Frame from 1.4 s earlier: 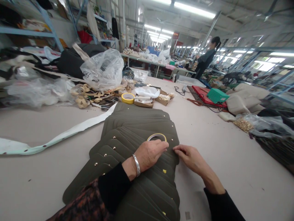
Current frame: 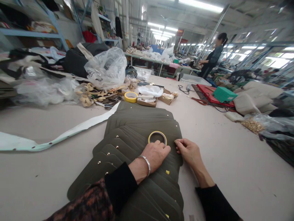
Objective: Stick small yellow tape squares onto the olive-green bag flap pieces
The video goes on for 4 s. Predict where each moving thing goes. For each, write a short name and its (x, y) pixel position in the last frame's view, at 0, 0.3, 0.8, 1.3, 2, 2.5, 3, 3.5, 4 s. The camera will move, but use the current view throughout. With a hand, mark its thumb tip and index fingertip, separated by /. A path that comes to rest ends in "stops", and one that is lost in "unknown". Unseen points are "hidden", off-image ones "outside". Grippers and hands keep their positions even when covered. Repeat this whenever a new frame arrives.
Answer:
thin yellow tape roll: (158, 140) (157, 141) (157, 140) (160, 141) (162, 145) (164, 139) stops
small yellow tape square: (175, 141) (174, 141) (173, 141) (175, 154) (175, 155) (175, 155) (175, 155) (175, 155) hidden
small yellow tape square: hidden hidden hidden hidden hidden (187, 145) (179, 143) (178, 144) (179, 155)
left hand: (165, 152)/(165, 153) (164, 152)/(164, 154) (164, 151)/(164, 153) (169, 148)/(171, 147) (171, 153)/(171, 153) (175, 151)/(172, 152) (168, 151)/(168, 152) (168, 148)/(168, 149) (172, 149)/(172, 150)
right hand: (176, 141)/(175, 143) (175, 141)/(174, 142) (176, 143)/(172, 143) (177, 152)/(175, 155) (177, 154)/(173, 156) (186, 144)/(186, 147) (181, 143)/(180, 146) (182, 146)/(178, 146) (181, 154)/(182, 160)

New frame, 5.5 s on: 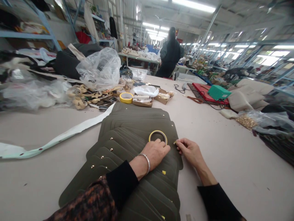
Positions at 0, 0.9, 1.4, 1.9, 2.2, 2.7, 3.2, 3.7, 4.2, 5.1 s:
thin yellow tape roll: (158, 139) (157, 139) (158, 141) (160, 143) (161, 145) (160, 139) (158, 138) (158, 139) (158, 142) (159, 139)
small yellow tape square: (175, 143) (174, 144) (174, 149) (174, 151) (174, 153) (174, 156) (174, 156) (174, 156) (174, 156) hidden
left hand: (165, 151)/(164, 152) (165, 150)/(164, 152) (165, 151)/(166, 152) (170, 152)/(175, 140) (170, 152)/(172, 151) (170, 147)/(168, 150) (166, 150)/(165, 152) (166, 149)/(165, 151) (165, 151)/(165, 153) (166, 147)/(170, 140)
right hand: (176, 142)/(176, 145) (178, 145)/(175, 145) (176, 148)/(175, 152) (175, 152)/(170, 150) (176, 154)/(172, 154) (173, 146)/(172, 149) (177, 142)/(177, 145) (178, 141)/(179, 138) (174, 143)/(173, 146) (172, 149)/(167, 150)

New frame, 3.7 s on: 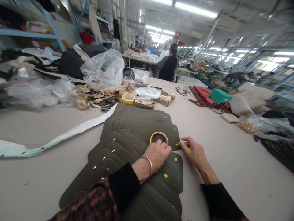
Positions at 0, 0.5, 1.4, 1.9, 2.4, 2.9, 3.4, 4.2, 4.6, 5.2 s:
thin yellow tape roll: (159, 141) (159, 143) (161, 141) (158, 141) (159, 138) (158, 138) (158, 138) (154, 139) (150, 132) (144, 136)
small yellow tape square: (177, 144) (174, 144) hidden hidden (176, 167) stops
small yellow tape square: hidden hidden hidden (171, 147) (175, 141) (175, 141) (173, 141) (174, 151) (174, 155) hidden
left hand: (167, 151)/(166, 153) (166, 153)/(166, 155) (168, 150)/(172, 142) (169, 150)/(167, 154) (166, 149)/(165, 150) (166, 149)/(165, 151) (165, 150)/(165, 151) (162, 148)/(163, 150) (157, 140)/(158, 142) (150, 144)/(152, 146)
right hand: (180, 143)/(180, 140) (176, 145)/(175, 148) (174, 151)/(169, 152) (174, 149)/(172, 150) (175, 140)/(176, 142) (175, 140)/(176, 143) (174, 141)/(174, 136) (175, 150)/(174, 153) (178, 144)/(177, 141) (176, 156)/(174, 153)

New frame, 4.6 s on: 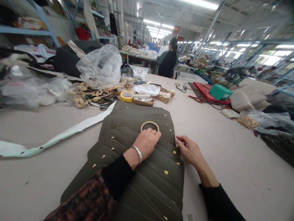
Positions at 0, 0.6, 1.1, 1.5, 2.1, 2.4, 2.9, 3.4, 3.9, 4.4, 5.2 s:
thin yellow tape roll: (150, 130) (144, 134) (156, 138) (159, 139) (163, 136) (162, 136) (154, 135) (153, 135) (155, 127) (159, 133) (158, 135)
small yellow tape square: hidden hidden hidden hidden (176, 140) (175, 143) (170, 147) (169, 147) (171, 154) hidden hidden
left hand: (157, 138)/(158, 140) (150, 142)/(152, 144) (166, 148)/(173, 135) (170, 148)/(171, 146) (175, 142)/(172, 144) (172, 142)/(170, 145) (163, 145)/(163, 147) (160, 145)/(162, 147) (163, 137)/(167, 135) (168, 143)/(173, 133) (168, 143)/(166, 145)
right hand: (179, 141)/(177, 139) (176, 153)/(175, 150) (172, 148)/(166, 144) (175, 150)/(170, 148) (179, 143)/(176, 144) (176, 142)/(176, 146) (172, 147)/(170, 147) (173, 150)/(169, 150) (172, 154)/(174, 162) (174, 144)/(169, 142) (174, 140)/(174, 143)

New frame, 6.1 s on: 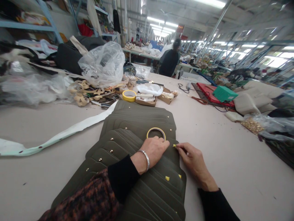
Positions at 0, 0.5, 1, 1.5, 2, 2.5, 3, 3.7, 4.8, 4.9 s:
small yellow tape square: (175, 145) (174, 153) (174, 160) (174, 160) (174, 160) (174, 160) (174, 160) hidden hidden hidden
left hand: (163, 147)/(164, 149) (164, 139)/(165, 140) (170, 145)/(175, 134) (169, 144)/(168, 145) (164, 143)/(164, 144) (162, 144)/(162, 145) (159, 141)/(161, 143) (166, 144)/(171, 132) (166, 140)/(166, 142) (163, 140)/(163, 141)
right hand: (179, 148)/(176, 148) (175, 152)/(175, 157) (175, 146)/(169, 144) (174, 145)/(171, 146) (175, 147)/(174, 149) (172, 147)/(172, 143) (171, 147)/(168, 148) (172, 144)/(167, 141) (174, 138)/(175, 141) (174, 139)/(174, 141)

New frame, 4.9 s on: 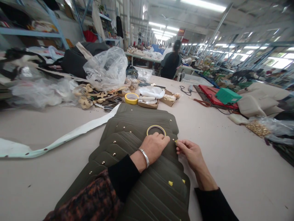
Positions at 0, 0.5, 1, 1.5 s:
right hand: (176, 142)/(176, 144) (171, 140)/(172, 139) (173, 142)/(170, 142) (171, 142)/(171, 142)

